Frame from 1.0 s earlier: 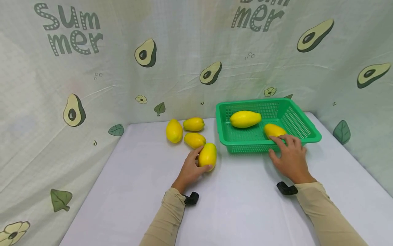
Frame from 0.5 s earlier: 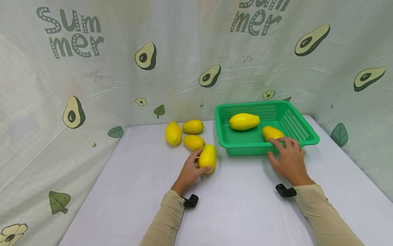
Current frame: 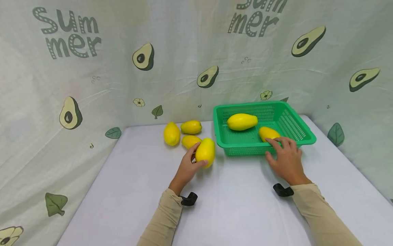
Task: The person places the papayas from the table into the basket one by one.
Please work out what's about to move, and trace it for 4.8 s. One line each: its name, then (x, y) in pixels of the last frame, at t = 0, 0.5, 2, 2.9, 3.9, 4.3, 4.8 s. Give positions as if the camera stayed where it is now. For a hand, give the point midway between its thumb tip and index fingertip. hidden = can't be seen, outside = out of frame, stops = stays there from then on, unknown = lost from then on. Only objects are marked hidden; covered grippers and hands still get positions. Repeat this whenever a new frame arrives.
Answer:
yellow papaya: (206, 153) (209, 142) (219, 128) (223, 124) (223, 122) (227, 120) (260, 131)
left hand: (205, 152) (207, 141) (219, 125) (224, 120) (226, 118) (229, 115) (231, 117)

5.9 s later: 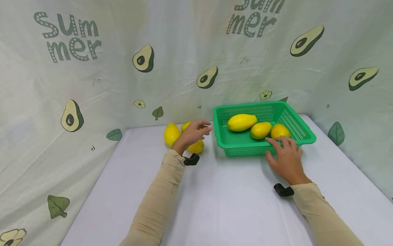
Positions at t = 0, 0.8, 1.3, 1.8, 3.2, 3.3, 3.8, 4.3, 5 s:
left hand: (212, 127) (203, 133) (191, 134) (181, 139) (160, 138) (160, 137) (167, 135) (171, 137) (170, 138)

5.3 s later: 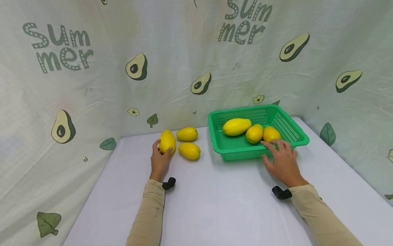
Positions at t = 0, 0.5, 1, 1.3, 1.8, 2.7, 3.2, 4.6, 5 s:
large yellow papaya: (167, 142) (166, 143) (159, 144) (158, 144) (158, 146) (159, 145) (166, 143) (174, 137) (180, 134)
left hand: (165, 145) (162, 145) (151, 145) (149, 147) (147, 149) (149, 146) (155, 145) (164, 138) (169, 136)

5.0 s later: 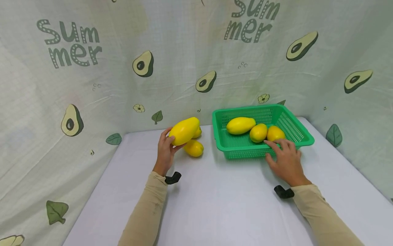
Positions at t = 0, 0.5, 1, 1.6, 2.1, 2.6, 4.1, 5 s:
large yellow papaya: (184, 131) (192, 127) (200, 124) (210, 122) (214, 122) (220, 123) (241, 139) (241, 139)
left hand: (173, 133) (182, 127) (191, 122) (204, 119) (212, 120) (219, 121) (215, 124) (194, 128)

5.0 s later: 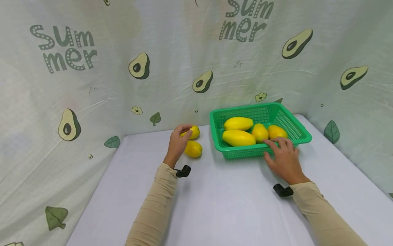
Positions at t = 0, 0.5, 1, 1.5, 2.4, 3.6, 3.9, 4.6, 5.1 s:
left hand: (192, 129) (186, 132) (180, 134) (179, 140) (184, 143) (193, 146) (193, 147) (191, 148) (189, 147)

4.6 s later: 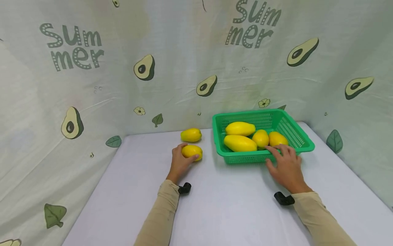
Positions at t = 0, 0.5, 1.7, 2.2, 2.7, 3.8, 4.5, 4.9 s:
small yellow papaya: (192, 153) (189, 152) (189, 149) (190, 147) (188, 136) (207, 125) (220, 122) (232, 124)
left hand: (193, 151) (190, 150) (188, 146) (189, 143) (187, 130) (209, 117) (219, 113) (231, 115)

